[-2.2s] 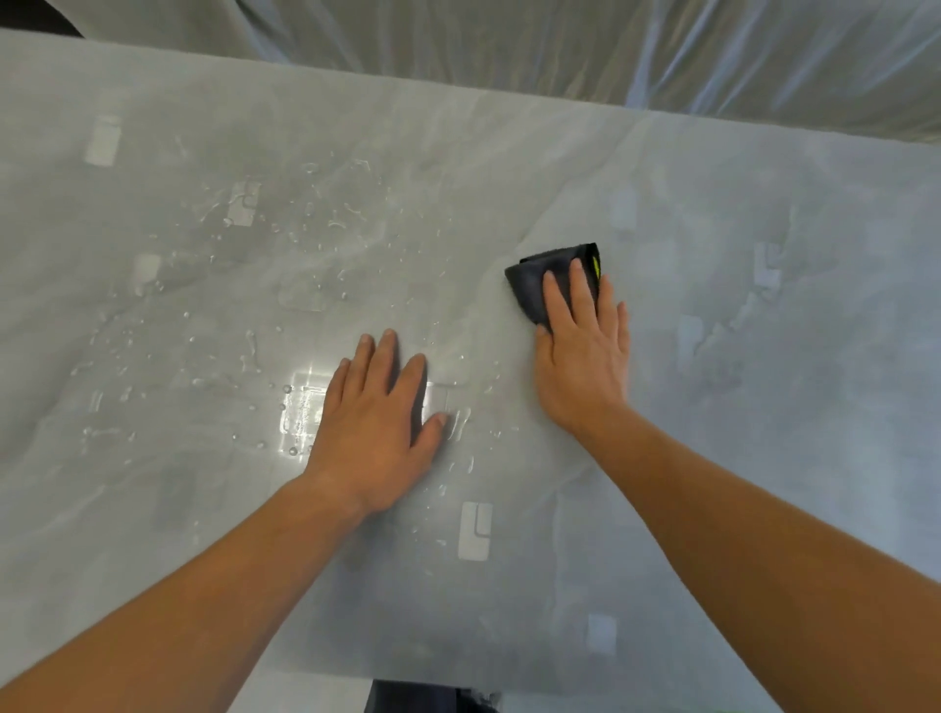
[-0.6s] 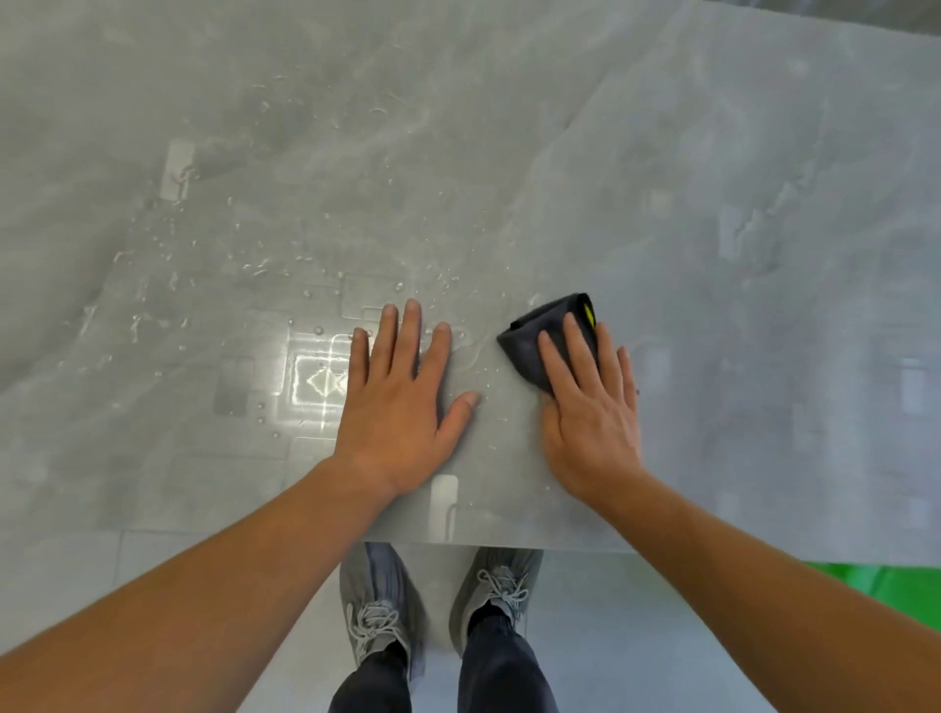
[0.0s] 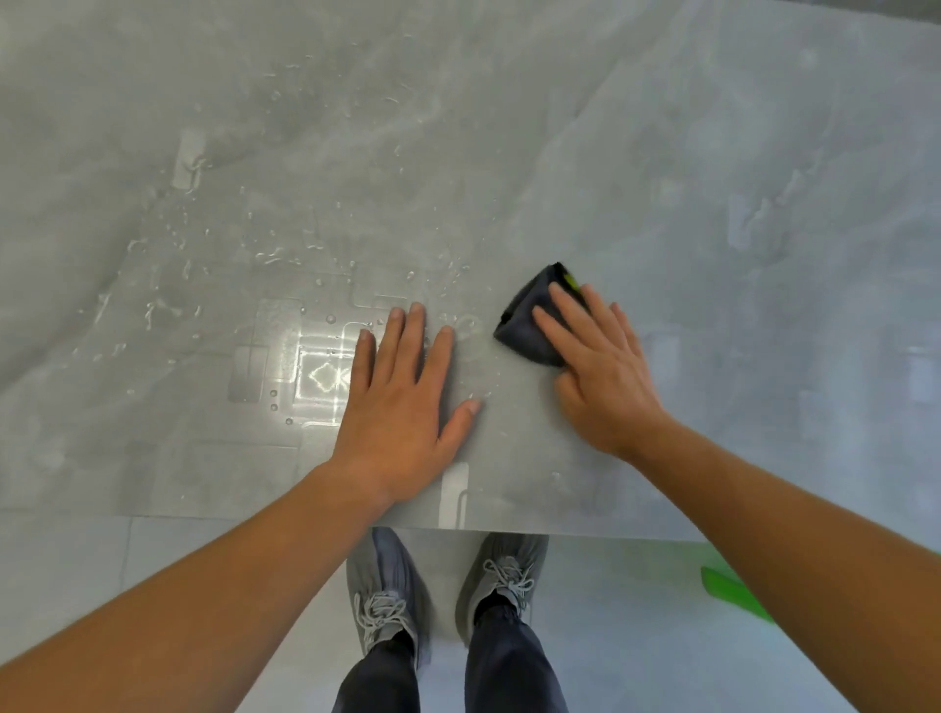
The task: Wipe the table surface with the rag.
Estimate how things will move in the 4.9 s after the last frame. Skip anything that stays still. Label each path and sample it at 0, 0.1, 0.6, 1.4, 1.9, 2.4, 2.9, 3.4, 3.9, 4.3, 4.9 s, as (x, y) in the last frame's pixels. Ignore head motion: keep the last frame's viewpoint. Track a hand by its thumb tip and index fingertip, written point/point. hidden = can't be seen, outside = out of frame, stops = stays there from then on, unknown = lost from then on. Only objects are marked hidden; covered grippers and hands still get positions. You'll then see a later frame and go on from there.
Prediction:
dark gray folded rag: (537, 315) (569, 293) (583, 381) (546, 474) (496, 464) (432, 428) (469, 355) (442, 296) (448, 250) (474, 220) (483, 120)
left hand: (474, 390)/(443, 320) (467, 408)/(434, 337) (446, 471)/(423, 399) (453, 502)/(427, 422) (413, 481)/(402, 413) (365, 419)/(348, 354) (360, 369)/(346, 310) (355, 371)/(348, 316) (357, 327)/(349, 270) (396, 245)/(383, 199) (408, 174)/(376, 127)
right hand: (570, 367)/(545, 309) (586, 349)/(574, 287) (590, 443)/(587, 375) (528, 529)/(549, 475) (486, 512)/(496, 453) (430, 474)/(430, 417) (467, 397)/(476, 343) (441, 339)/(448, 285) (450, 291)/(453, 240) (480, 257)/(477, 212) (488, 159)/(487, 114)

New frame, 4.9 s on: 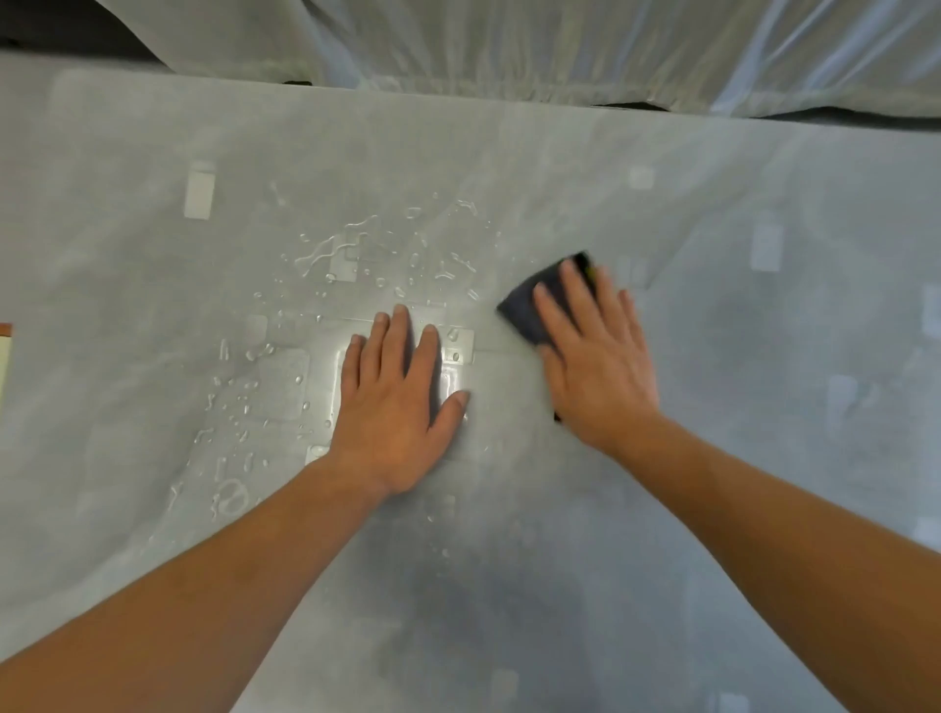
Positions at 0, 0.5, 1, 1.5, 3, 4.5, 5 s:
dark gray folded rag: (543, 298) (544, 261) (523, 181) (506, 135) (412, 329) (400, 446) (427, 513)
left hand: (462, 381)/(430, 318) (421, 340)/(402, 276) (411, 290)/(384, 229) (406, 287)/(386, 229) (353, 431)/(342, 369) (319, 604)/(309, 532) (309, 613)/(309, 533)
right hand: (547, 342)/(547, 289) (545, 300)/(548, 246) (516, 217)/(527, 159) (500, 176)/(511, 124) (422, 374)/(414, 324) (411, 490)/(405, 431) (435, 564)/(433, 501)

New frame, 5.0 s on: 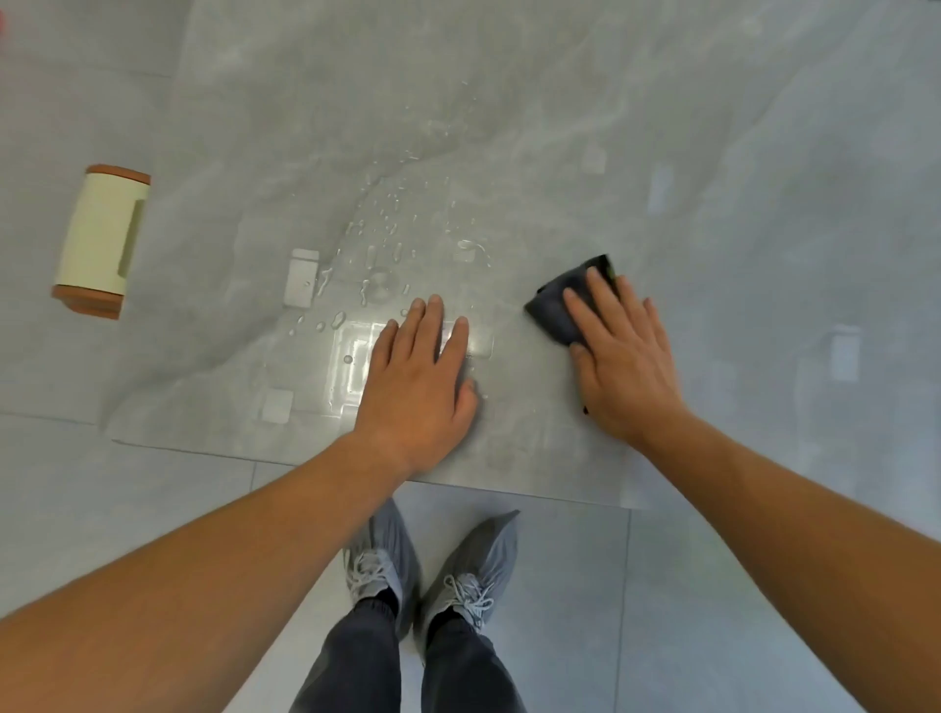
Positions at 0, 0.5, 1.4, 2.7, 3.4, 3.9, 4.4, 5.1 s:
dark gray folded rag: (569, 300) (581, 347) (453, 302) (479, 129) outside (448, 1) outside (448, 25)
left hand: (468, 374)/(459, 315) (419, 373)/(418, 321) (360, 342)/(361, 303) (388, 124)/(379, 77) (385, 86)/(382, 70) (385, 92)/(380, 63) (385, 93)/(379, 57) (352, 154)/(342, 124)
right hand: (577, 344)/(571, 294) (579, 387)/(590, 339) (456, 347)/(459, 294) (487, 166)/(485, 122) (498, 30)/outside (450, 40)/outside (416, 19)/outside (450, 66)/(454, 21)

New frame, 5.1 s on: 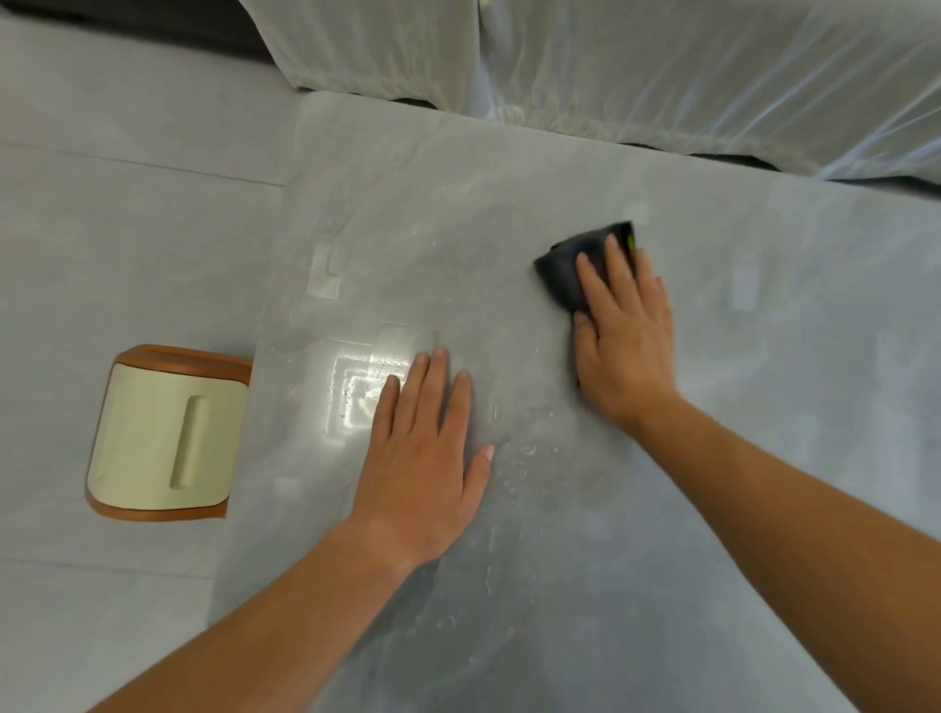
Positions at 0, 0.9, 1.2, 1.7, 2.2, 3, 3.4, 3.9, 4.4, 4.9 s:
dark gray folded rag: (581, 265) (536, 371) (538, 463) (562, 497) (569, 600) (438, 650) (427, 593) (471, 528) (478, 438) (503, 275)
left hand: (485, 439)/(458, 375) (452, 553)/(432, 474) (459, 596)/(434, 512) (446, 634)/(420, 546) (419, 643)/(397, 562) (344, 664)/(344, 578) (344, 655)/(348, 577) (335, 645)/(339, 585) (367, 486)/(363, 421) (382, 349)/(362, 283)
right hand: (583, 313)/(585, 256) (541, 422)/(537, 361) (567, 512)/(541, 454) (575, 553)/(564, 485) (569, 658)/(573, 589) (437, 701)/(444, 635) (423, 643)/(431, 580) (469, 578)/(480, 515) (487, 488)/(484, 432) (506, 318)/(508, 266)

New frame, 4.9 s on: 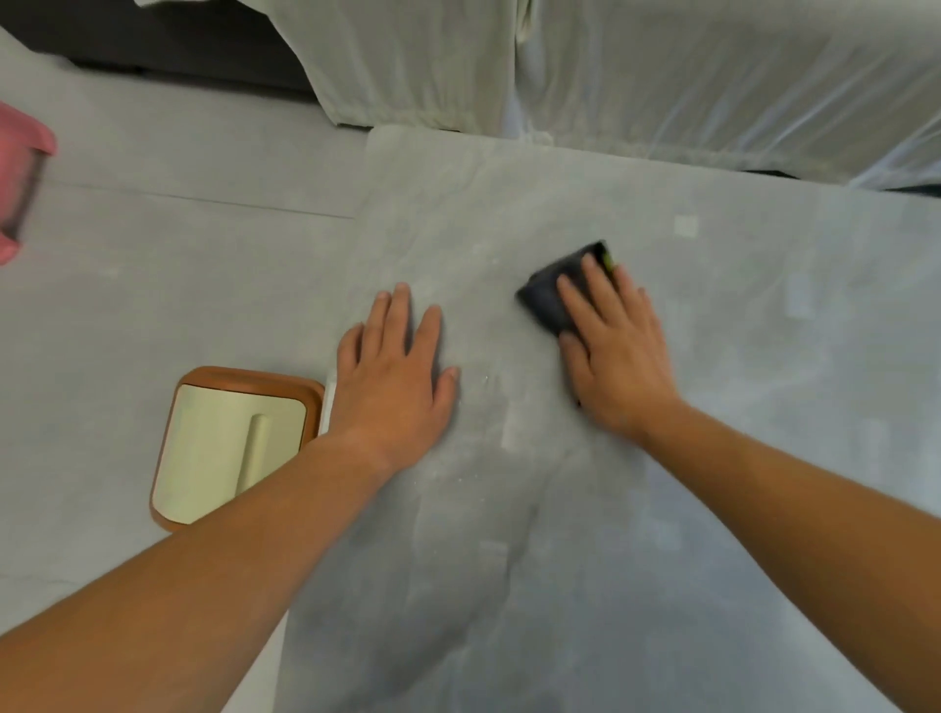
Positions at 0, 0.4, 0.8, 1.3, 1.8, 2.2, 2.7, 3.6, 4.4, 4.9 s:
dark gray folded rag: (563, 288) (516, 223) (413, 185) (463, 163) (520, 204) (532, 294) (387, 231) (510, 330) (537, 425) (390, 400)
left hand: (451, 362)/(429, 299) (451, 354)/(429, 291) (440, 363)/(418, 306) (431, 367)/(416, 310) (430, 409)/(416, 350) (417, 455)/(405, 391) (411, 486)/(394, 419) (431, 537)/(407, 464) (408, 587)/(386, 507) (373, 695)/(360, 609)
right hand: (567, 330)/(566, 280) (527, 259)/(522, 213) (437, 220)/(418, 178) (481, 203)/(470, 159) (523, 239)/(527, 191) (541, 334)/(541, 284) (393, 275)/(381, 224) (517, 380)/(513, 324) (550, 474)/(543, 416) (396, 439)/(393, 382)

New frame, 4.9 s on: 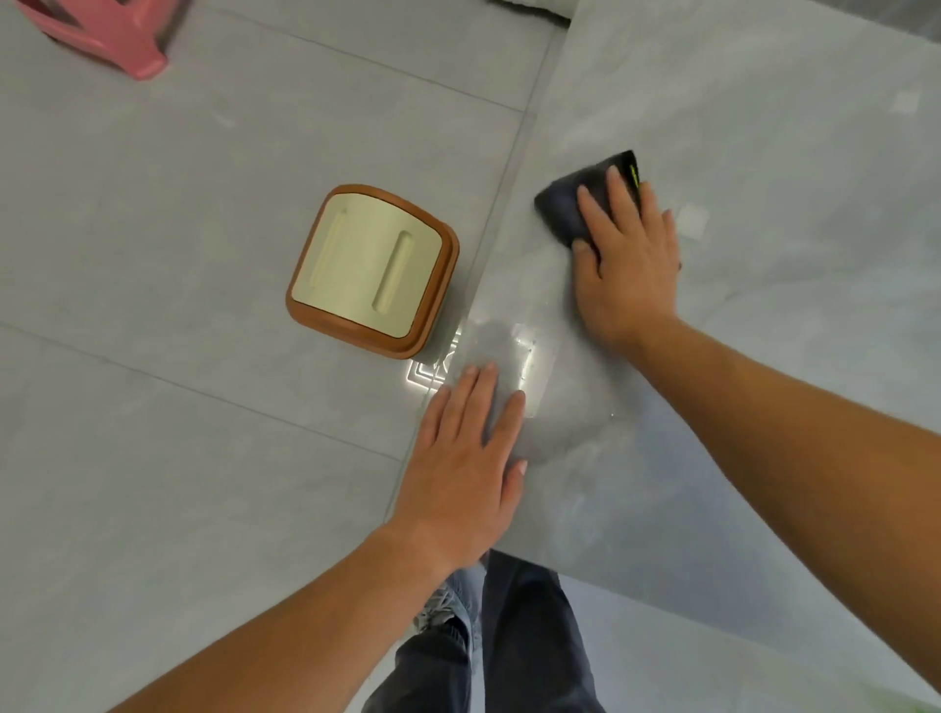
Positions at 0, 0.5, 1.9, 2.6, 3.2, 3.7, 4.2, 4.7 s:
dark gray folded rag: (584, 198) (570, 243) (511, 304) (515, 422) (607, 475) (570, 501) (471, 487) (507, 504)
left hand: (520, 454)/(512, 388) (514, 466)/(504, 400) (495, 520)/(483, 443) (501, 543)/(479, 468) (512, 557)/(487, 483) (481, 574)/(453, 493) (450, 575)/(423, 502) (486, 520)/(460, 440)
right hand: (582, 237)/(586, 186) (574, 288)/(571, 239) (515, 349)/(513, 294) (540, 469)/(515, 422) (636, 524)/(614, 472) (579, 554)/(568, 494) (499, 537)/(466, 491) (532, 553)/(505, 503)

